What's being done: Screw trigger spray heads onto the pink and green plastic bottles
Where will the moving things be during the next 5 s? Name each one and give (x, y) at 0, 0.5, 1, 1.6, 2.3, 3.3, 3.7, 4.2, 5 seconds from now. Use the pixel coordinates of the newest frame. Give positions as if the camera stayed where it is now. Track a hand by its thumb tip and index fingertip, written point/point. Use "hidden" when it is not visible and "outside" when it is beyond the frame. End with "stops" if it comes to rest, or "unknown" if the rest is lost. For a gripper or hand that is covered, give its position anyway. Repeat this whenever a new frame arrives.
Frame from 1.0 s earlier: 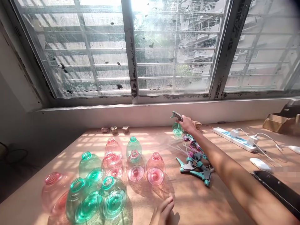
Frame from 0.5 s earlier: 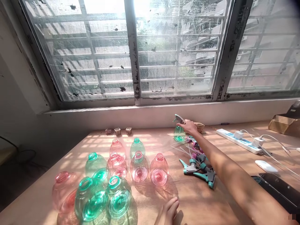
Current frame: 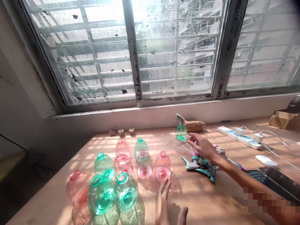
pink plastic bottle: (163, 167) (163, 167) (175, 191) (173, 189) (179, 202) (191, 204) (186, 196) (189, 199) (187, 197)
pink and grey trigger spray head: hidden (248, 175) (248, 175) (248, 175) (243, 186) (234, 215) outside outside outside
right hand: (189, 141)/(188, 136) (201, 185)/(198, 169) (207, 183)/(204, 167) (219, 179)/(220, 166) (230, 180)/(228, 168) (217, 192)/(207, 179) (216, 210)/(213, 197) (216, 210)/(213, 203) (217, 214)/(210, 197)

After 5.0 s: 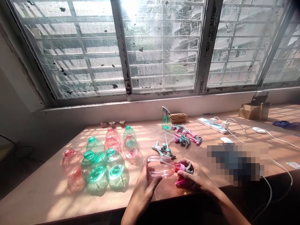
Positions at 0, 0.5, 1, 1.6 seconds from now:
left hand: (159, 174)/(149, 157) (161, 181)/(149, 157) (161, 181)/(149, 157) (159, 177)/(150, 157)

